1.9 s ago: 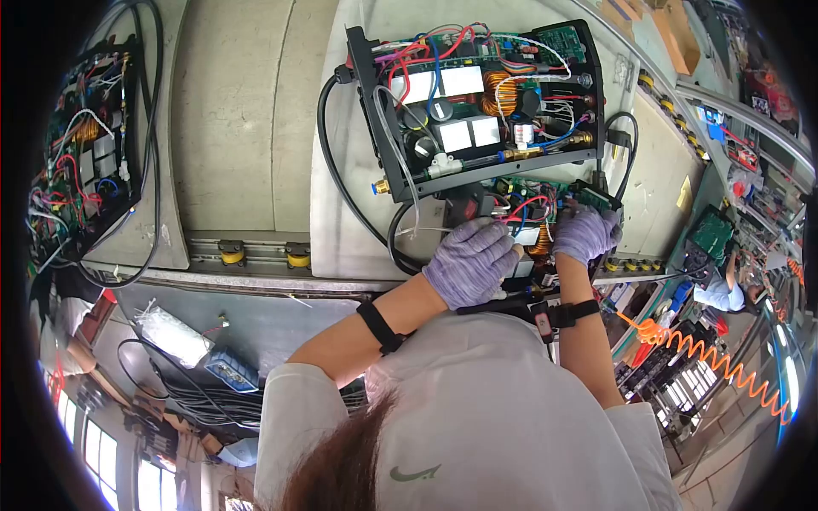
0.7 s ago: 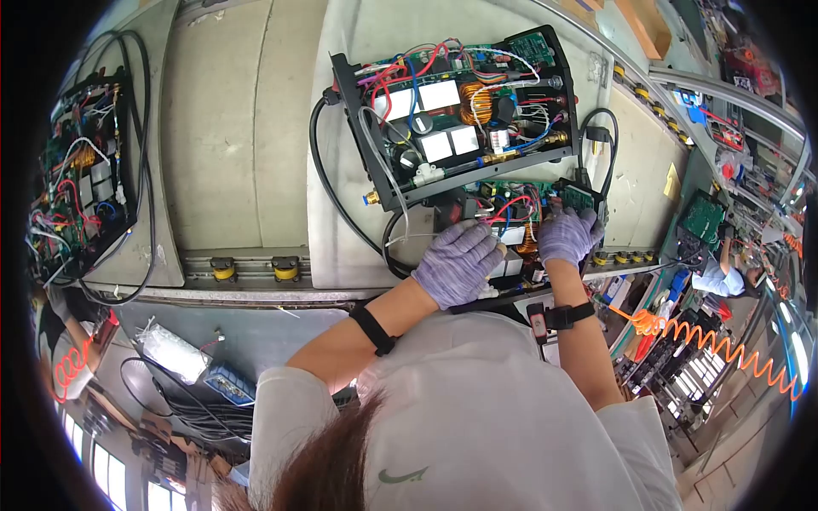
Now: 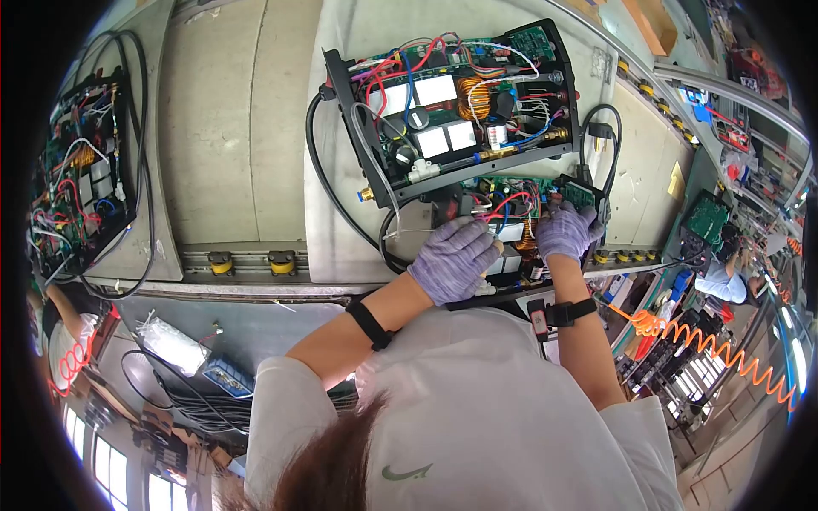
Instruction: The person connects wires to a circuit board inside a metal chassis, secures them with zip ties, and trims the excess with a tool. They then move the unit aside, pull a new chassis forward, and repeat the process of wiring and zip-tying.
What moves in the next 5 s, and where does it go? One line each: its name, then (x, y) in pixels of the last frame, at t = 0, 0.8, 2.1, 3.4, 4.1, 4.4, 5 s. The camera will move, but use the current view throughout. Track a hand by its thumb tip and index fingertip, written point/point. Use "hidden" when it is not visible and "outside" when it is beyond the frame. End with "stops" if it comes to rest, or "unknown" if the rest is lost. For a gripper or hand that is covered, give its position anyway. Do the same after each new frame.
open black metal chassis with circuit board: (511, 233) (534, 246) (515, 229) (566, 303) (524, 264) (511, 258) (515, 248)
left hand: (483, 267)/(498, 247) (484, 264)/(502, 254) (478, 261)/(485, 239) (563, 328)/(554, 315) (474, 280)/(457, 256) (467, 279)/(450, 254) (472, 277)/(453, 250)
right hand: (549, 219)/(553, 203) (580, 257)/(603, 235) (608, 161)/(612, 155) (583, 332)/(584, 326) (569, 220)/(571, 205) (565, 213)/(565, 201) (554, 202)/(554, 190)

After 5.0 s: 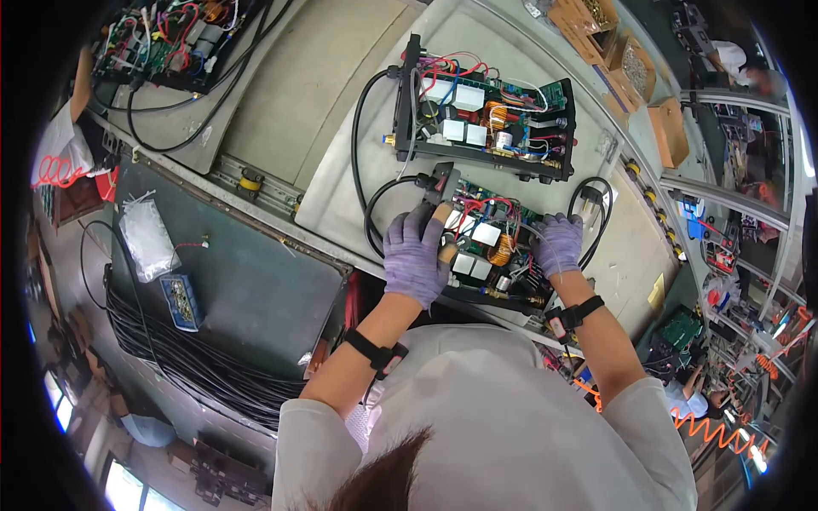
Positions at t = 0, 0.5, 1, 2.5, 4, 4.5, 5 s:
open black metal chassis with circuit board: (492, 247) (490, 240) (490, 242) (510, 247) (425, 202) (460, 223) (483, 235)
left hand: (448, 248)/(443, 207) (449, 245)/(442, 207) (452, 239)/(449, 204) (447, 245)/(441, 207) (374, 206)/(349, 170) (411, 223)/(384, 185) (435, 240)/(411, 194)
right hand: (537, 235)/(539, 227) (536, 237)/(536, 232) (532, 240)/(533, 229) (550, 256)/(556, 249) (558, 265)/(561, 253) (574, 269)/(578, 263) (577, 284)/(581, 277)

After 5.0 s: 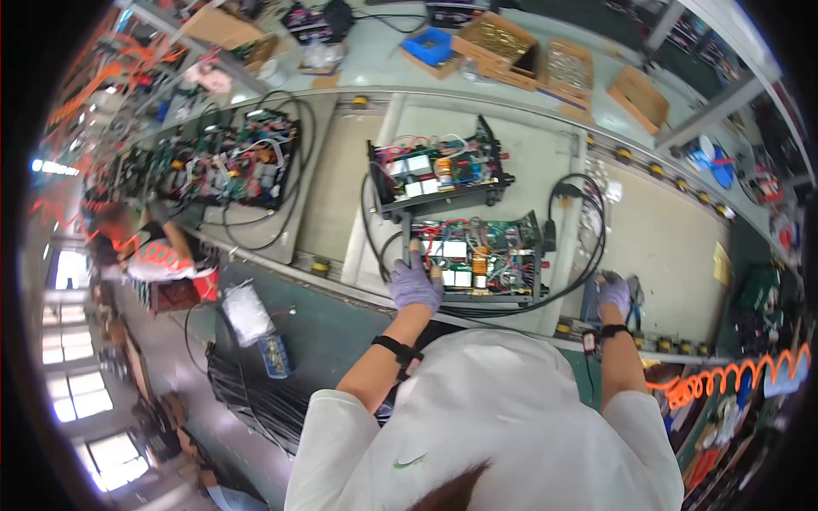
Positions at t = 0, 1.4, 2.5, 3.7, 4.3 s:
short red wire with white connector: hidden (497, 239) (467, 160) (442, 165) (455, 173)
left hand: (436, 270)/(411, 244) (463, 270)/(463, 243) (389, 209)/(396, 203) (425, 178)/(423, 177) (448, 181)/(447, 179)
right hand: (602, 282)/(607, 275) (530, 237)/(533, 218) (484, 173)/(489, 172) (463, 170)/(454, 163) (472, 176)/(457, 162)

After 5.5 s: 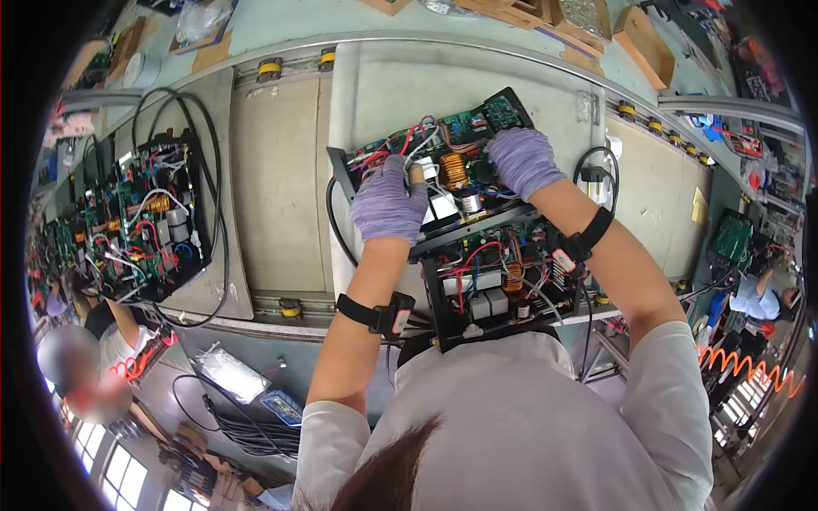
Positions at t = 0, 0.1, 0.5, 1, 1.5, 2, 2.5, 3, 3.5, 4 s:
left hand: (418, 169)/(399, 162) (416, 175)/(399, 166) (418, 186)/(401, 173) stops
right hand: (503, 155)/(504, 152) (501, 151)/(500, 147) (492, 140)/(492, 138) (494, 145)/(494, 141) (487, 143)/(490, 139) (484, 150)/(486, 144) (482, 146)/(484, 137) (485, 145)/(487, 141) (504, 204)/(497, 193) (513, 203)/(512, 195)

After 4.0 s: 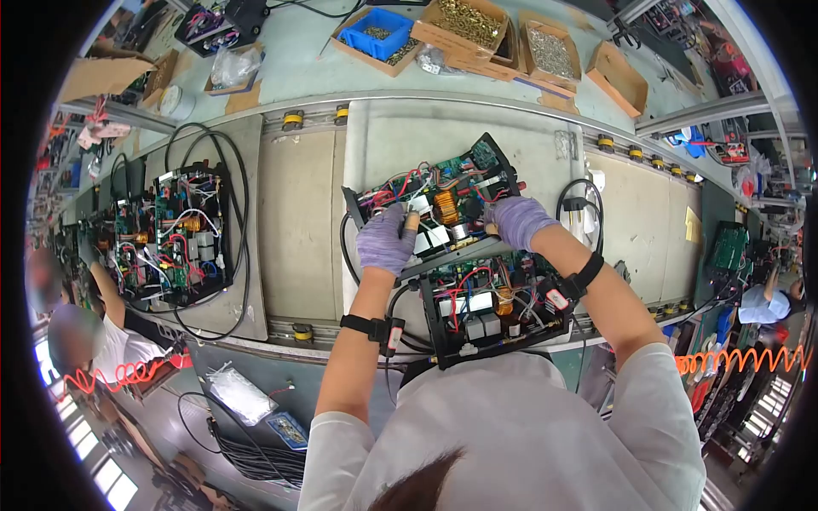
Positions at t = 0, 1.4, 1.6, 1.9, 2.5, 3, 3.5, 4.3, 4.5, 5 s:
left hand: (416, 216)/(402, 208) (458, 184)/(464, 175) (459, 174)/(460, 163) (454, 179)/(451, 168) (452, 181)/(447, 169) (456, 183)/(450, 175) (357, 219)/(348, 206) (390, 247)/(379, 228) (388, 247)/(380, 231) (395, 251)/(380, 224)
right hand: (495, 230)/(495, 224) (487, 194)/(486, 175) (485, 189)/(484, 168) (474, 180)/(469, 171) (473, 178)/(469, 166) (475, 180)/(472, 167) (473, 174)/(469, 165) (469, 180)/(471, 173) (474, 181)/(473, 168) (471, 174)/(468, 164)

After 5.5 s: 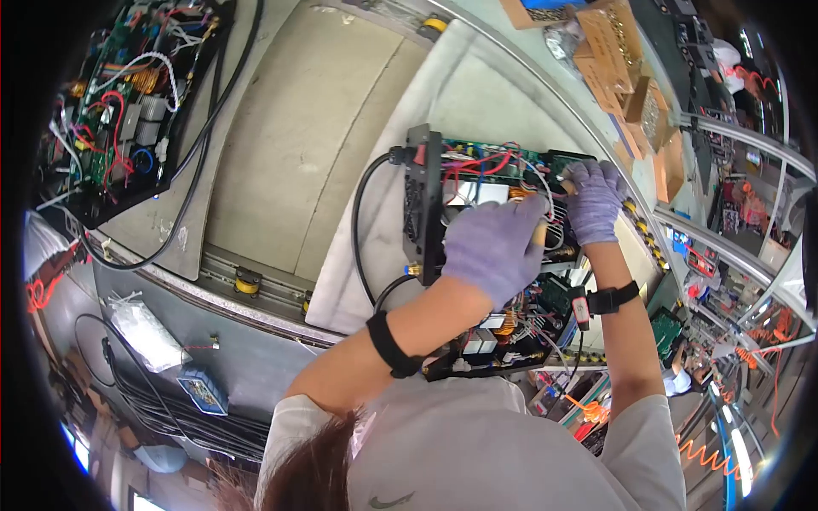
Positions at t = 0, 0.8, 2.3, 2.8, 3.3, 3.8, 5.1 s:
left hand: (531, 231)/(532, 206) (554, 182)/(540, 172) (553, 143)/(548, 117) (459, 172)/(458, 148) (458, 183)/(455, 147) stops
right hand: (575, 191)/(574, 168) (569, 189)/(564, 167) (559, 189)/(559, 173) (553, 187)/(555, 180) (550, 182)/(549, 175) (547, 176)/(551, 179) (546, 177)/(550, 179)

